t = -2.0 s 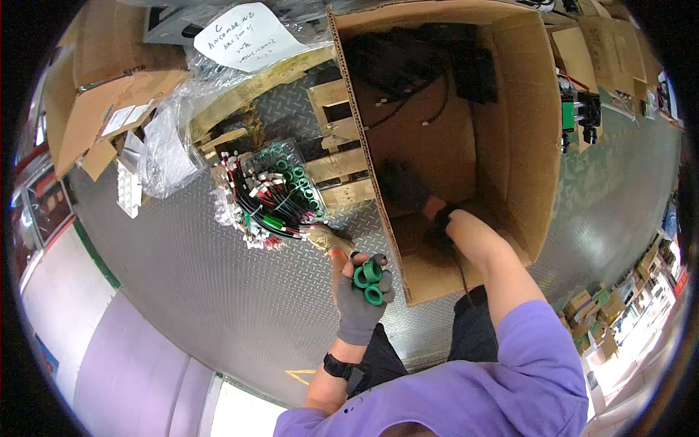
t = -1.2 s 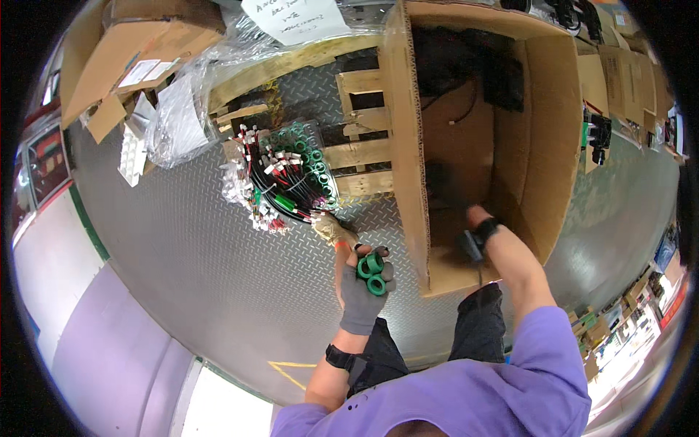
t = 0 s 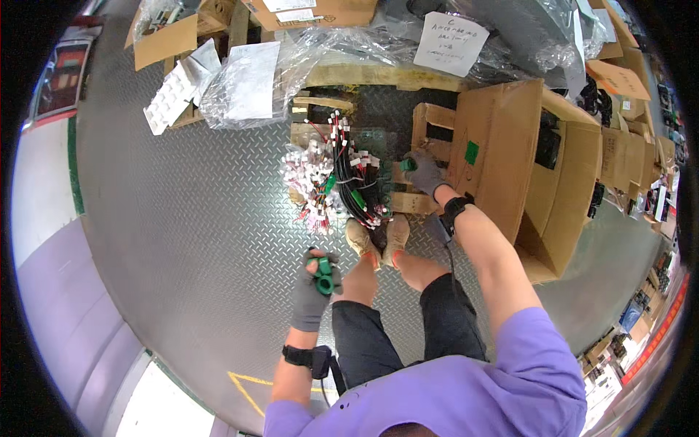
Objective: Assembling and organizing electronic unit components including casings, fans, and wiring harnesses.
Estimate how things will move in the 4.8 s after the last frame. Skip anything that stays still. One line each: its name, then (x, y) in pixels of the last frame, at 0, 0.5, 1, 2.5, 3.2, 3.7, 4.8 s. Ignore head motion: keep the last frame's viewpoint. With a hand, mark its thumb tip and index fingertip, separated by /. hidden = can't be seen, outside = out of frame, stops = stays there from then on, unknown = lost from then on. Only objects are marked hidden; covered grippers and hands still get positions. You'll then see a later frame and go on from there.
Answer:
bunch of green plastic rings: (324, 276) (288, 198) (343, 138) (371, 139) hidden hidden hidden
small handful of green plastic rings: (408, 165) (394, 144) (384, 142) (388, 140) hidden hidden hidden
left hand: (312, 262)/(321, 256) (293, 187)/(296, 183) (354, 145)/(354, 140) (364, 151)/(371, 130) (359, 145)/(363, 135) (361, 142)/(359, 129) (354, 135)/(351, 126)
right hand: (404, 175)/(409, 155) (393, 151)/(391, 133) (388, 154)/(381, 135) (389, 151)/(393, 137) (380, 148)/(377, 138) (379, 145)/(377, 137) (390, 153)/(392, 146)

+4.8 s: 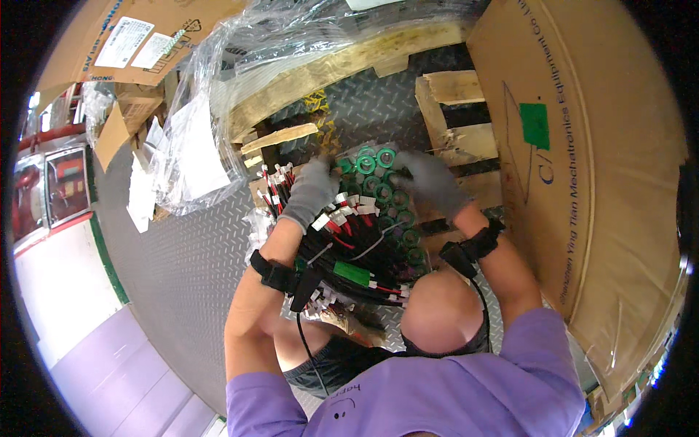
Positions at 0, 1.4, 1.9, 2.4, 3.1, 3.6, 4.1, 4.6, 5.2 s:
left hand: (336, 169)/(330, 158) (334, 174)/(333, 160) (316, 188)/(312, 177) (308, 234)/(315, 216) (281, 224)/(292, 200) (269, 251)/(276, 239) (259, 322)/(262, 310) (395, 347)/(398, 334) (428, 334)/(428, 319)
right hand: (394, 179)/(396, 165) (368, 162)/(365, 154) (347, 184)/(333, 174) (340, 179)/(330, 176) (336, 178)/(329, 172) (344, 176)/(330, 171) (360, 161)/(344, 140) (409, 209)/(407, 194) (368, 168)/(374, 156)

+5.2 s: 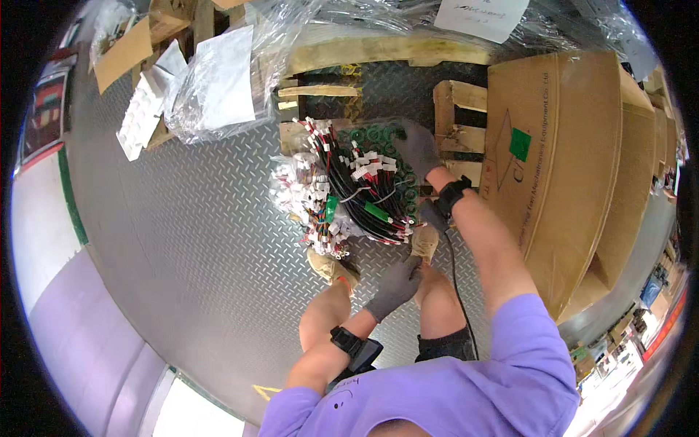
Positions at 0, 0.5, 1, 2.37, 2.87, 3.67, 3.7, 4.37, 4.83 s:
large open cardboard box with black cabled parts: (570, 175) (570, 175) (570, 175) (567, 176) (556, 170) (531, 213) (533, 215) (513, 241) (467, 297)
left hand: (419, 270)/(418, 259) (414, 262)/(412, 249) (415, 260)/(414, 249) (505, 294)/(487, 286) (507, 287)/(503, 297) (459, 322)/(457, 326) (464, 322)/(461, 328) (421, 327)/(419, 328) (366, 341)/(362, 341)
right hand: (394, 135)/(400, 128) (344, 134)/(342, 124) (352, 136)/(358, 122) (563, 280)/(580, 266) (563, 271)/(558, 269) (518, 309)/(516, 305) (520, 308)/(519, 305) (480, 330)/(479, 323) (416, 356)/(414, 355)

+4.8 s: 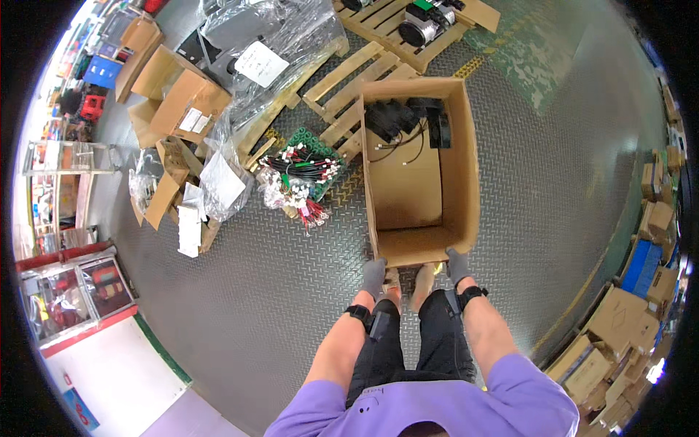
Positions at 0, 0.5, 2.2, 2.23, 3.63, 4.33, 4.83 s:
large open cardboard box with black cabled parts: (419, 170) (401, 239) (268, 329) (265, 330) (174, 293) (151, 256) (136, 221)
left hand: (382, 260)/(383, 266) (360, 309)/(362, 315) (206, 325)/(206, 326) (203, 325)/(204, 326) (136, 269)/(136, 268) (119, 224)/(119, 222) (113, 187)/(113, 185)
right hand: (444, 248)/(444, 251) (418, 311)/(419, 308) (234, 360)/(235, 357) (230, 359)/(232, 357) (144, 295)/(143, 292) (119, 245)/(122, 243) (110, 196)/(113, 193)

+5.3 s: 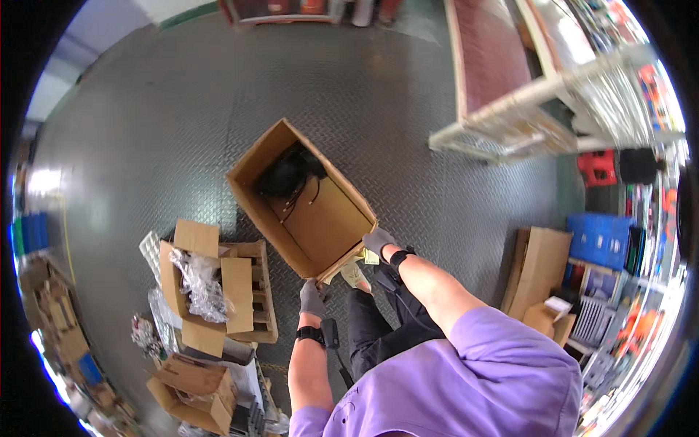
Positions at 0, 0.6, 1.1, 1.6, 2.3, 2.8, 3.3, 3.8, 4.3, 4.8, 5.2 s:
large open cardboard box with black cabled parts: (303, 200) (327, 244) (368, 265) (395, 297) (410, 343) (433, 355) (452, 367) (474, 366) (497, 360) (510, 362) (517, 363)
left hand: (314, 278)/(318, 280) (357, 318)/(359, 326) (393, 346)/(393, 354) (410, 372)/(411, 378) (440, 401)/(441, 404) (462, 406)/(464, 407) (490, 401)/(491, 402) (511, 394)/(513, 393) (531, 383)/(533, 382) (543, 378)/(544, 377) (548, 378)/(549, 376)
right hand: (367, 235)/(371, 237) (417, 287)/(415, 287) (444, 326)/(440, 326) (459, 358)/(455, 357) (474, 383)/(472, 381) (491, 385)/(488, 384) (509, 381)/(508, 378) (526, 373)/(525, 370) (542, 363)/(542, 361) (550, 362)/(550, 358) (554, 363)/(554, 359)

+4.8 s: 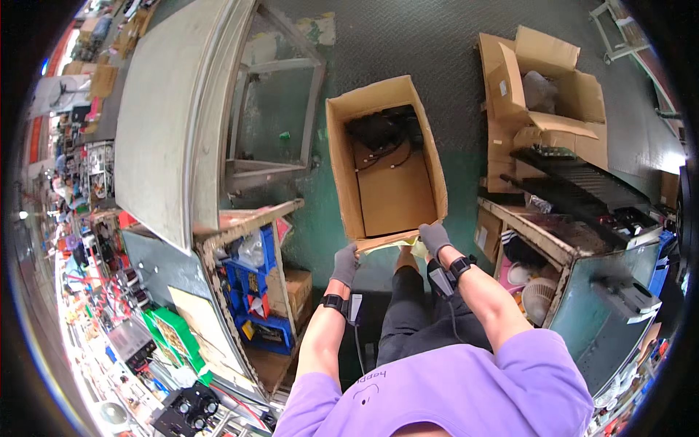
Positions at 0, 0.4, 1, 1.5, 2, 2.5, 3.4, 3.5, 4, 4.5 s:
large open cardboard box with black cabled parts: (387, 162) (369, 202) (332, 239) (323, 236) (316, 224) stops
white tissue: hidden hidden hidden hidden hidden hidden (523, 339) (523, 339) (499, 333) (501, 329)
left hand: (355, 244)/(358, 249) (334, 290)/(337, 295) (286, 294)/(288, 298) (342, 286)/(344, 291) (464, 278)/(462, 279) (491, 317)/(491, 317) (516, 332)/(524, 333) (513, 332)/(518, 331) (499, 327)/(503, 327) (505, 326)/(507, 323)
right hand: (424, 228)/(426, 236) (393, 277)/(398, 282) (313, 305)/(310, 314) (440, 309)/(434, 312) (471, 322)/(469, 321) (451, 338)/(446, 331) (358, 337)/(360, 332) (367, 337)/(368, 333) (425, 341)/(428, 338) (429, 349)/(431, 345)

